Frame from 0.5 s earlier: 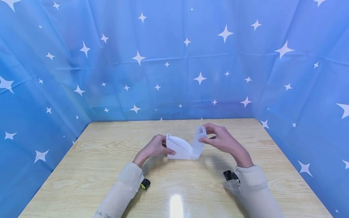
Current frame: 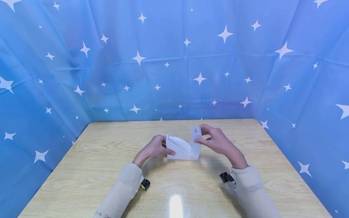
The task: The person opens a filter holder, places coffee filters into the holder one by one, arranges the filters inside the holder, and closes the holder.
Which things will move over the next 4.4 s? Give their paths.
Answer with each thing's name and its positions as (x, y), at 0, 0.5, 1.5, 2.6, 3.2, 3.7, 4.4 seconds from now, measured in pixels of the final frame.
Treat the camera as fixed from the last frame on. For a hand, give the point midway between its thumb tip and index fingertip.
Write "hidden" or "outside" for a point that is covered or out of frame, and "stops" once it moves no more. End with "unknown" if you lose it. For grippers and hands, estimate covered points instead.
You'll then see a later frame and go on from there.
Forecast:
translucent plastic filter holder lid: (196, 140) (192, 141) (187, 141) (182, 142) (180, 143) stops
right hand: (199, 136) (195, 138) (190, 142) (189, 145) stops

